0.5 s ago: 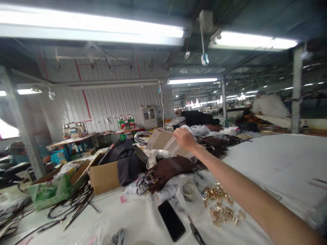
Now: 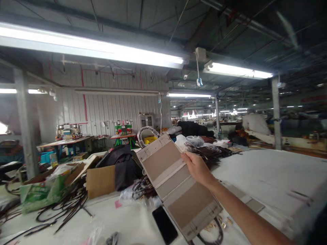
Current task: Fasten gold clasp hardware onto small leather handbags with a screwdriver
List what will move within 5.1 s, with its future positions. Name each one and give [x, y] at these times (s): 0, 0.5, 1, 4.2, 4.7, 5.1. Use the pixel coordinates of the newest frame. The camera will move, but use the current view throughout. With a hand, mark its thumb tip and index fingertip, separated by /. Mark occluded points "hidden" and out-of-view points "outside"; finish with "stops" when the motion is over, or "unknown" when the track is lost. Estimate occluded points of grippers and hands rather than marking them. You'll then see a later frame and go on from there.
brown handbag panel with beige lining: [176, 187] [141, 217] outside outside stops
gold clasp piece: hidden hidden hidden [203, 216] outside outside
right hand: [181, 154]/[185, 164] outside outside [209, 222]/[201, 210] outside outside

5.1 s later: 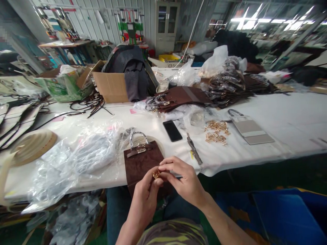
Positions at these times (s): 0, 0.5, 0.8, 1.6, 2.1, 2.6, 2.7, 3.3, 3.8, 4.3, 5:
gold clasp piece: [156, 175] [155, 175] [155, 176] [161, 178] [163, 179] [161, 182] [161, 182] [164, 180] [163, 185] [161, 186] [158, 185]
left hand: [160, 176]/[163, 169] [155, 176]/[156, 163] [156, 177]/[159, 174] [161, 178]/[166, 175] [162, 181]/[167, 177] [159, 183]/[163, 180] [159, 182]/[162, 179] [163, 188]/[162, 172] [160, 188]/[164, 184] [159, 188]/[165, 184] [155, 187]/[160, 181]
right hand: [164, 173]/[158, 169] [160, 175]/[159, 174] [160, 176]/[159, 177] [168, 180]/[166, 182] [169, 179]/[166, 177] [164, 174]/[163, 181] [163, 173]/[163, 181] [165, 183]/[164, 177] [164, 188]/[161, 182] [162, 186]/[161, 185] [159, 187]/[157, 185]

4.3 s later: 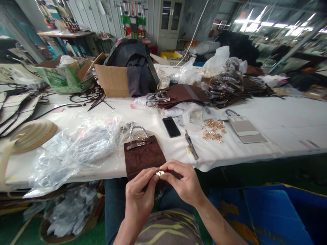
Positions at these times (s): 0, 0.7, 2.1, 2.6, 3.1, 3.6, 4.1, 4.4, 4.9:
brown handbag panel with beige lining: [144, 157] [144, 157] [143, 167] [146, 165] [147, 169] stops
gold clasp piece: [160, 174] [157, 173] [149, 147] [151, 140] [145, 143] [145, 145] [144, 146] [143, 145] hidden
left hand: [158, 176]/[163, 172] [154, 175]/[159, 170] [131, 143]/[130, 147] [137, 143]/[132, 138] [136, 145]/[134, 144] stops
right hand: [161, 173]/[160, 173] [158, 175]/[157, 173] [149, 149]/[147, 147] [152, 137]/[153, 137] [147, 145]/[142, 144] [149, 146]/[143, 146] [146, 147]/[141, 149] [144, 148]/[139, 150] [143, 149]/[143, 151]

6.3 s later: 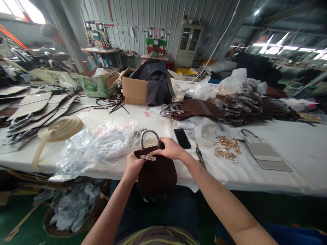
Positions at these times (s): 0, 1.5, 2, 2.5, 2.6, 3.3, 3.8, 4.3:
brown handbag panel with beige lining: [157, 174] [158, 168] [158, 168] [157, 168] [157, 168] [151, 177] [147, 178] [145, 178]
gold clasp piece: hidden hidden [239, 154] [219, 153] [186, 158] [151, 158] [139, 162] [139, 162]
right hand: [154, 153]/[159, 148] [152, 152]/[151, 146] [235, 154]/[232, 153] [216, 154]/[215, 154] [189, 158]/[189, 156] [153, 157]/[152, 153] [139, 157]/[138, 156] [136, 156]/[135, 157]

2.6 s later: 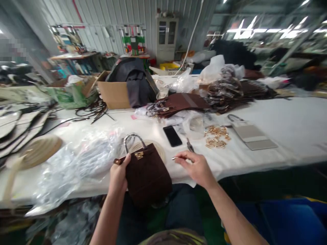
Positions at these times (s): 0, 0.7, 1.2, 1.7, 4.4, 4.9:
brown handbag panel with beige lining: [147, 176] [140, 188] [135, 191] [133, 192] [141, 170] [140, 178]
gold clasp piece: [174, 159] [139, 166] [125, 174] [125, 174] hidden hidden
left hand: [131, 155]/[130, 156] [118, 169]/[123, 169] [114, 170]/[122, 174] [113, 169]/[119, 171] [117, 168]/[122, 168] unknown
right hand: [177, 158]/[177, 156] [140, 166]/[139, 161] [124, 170]/[124, 168] [120, 169]/[120, 169] unknown

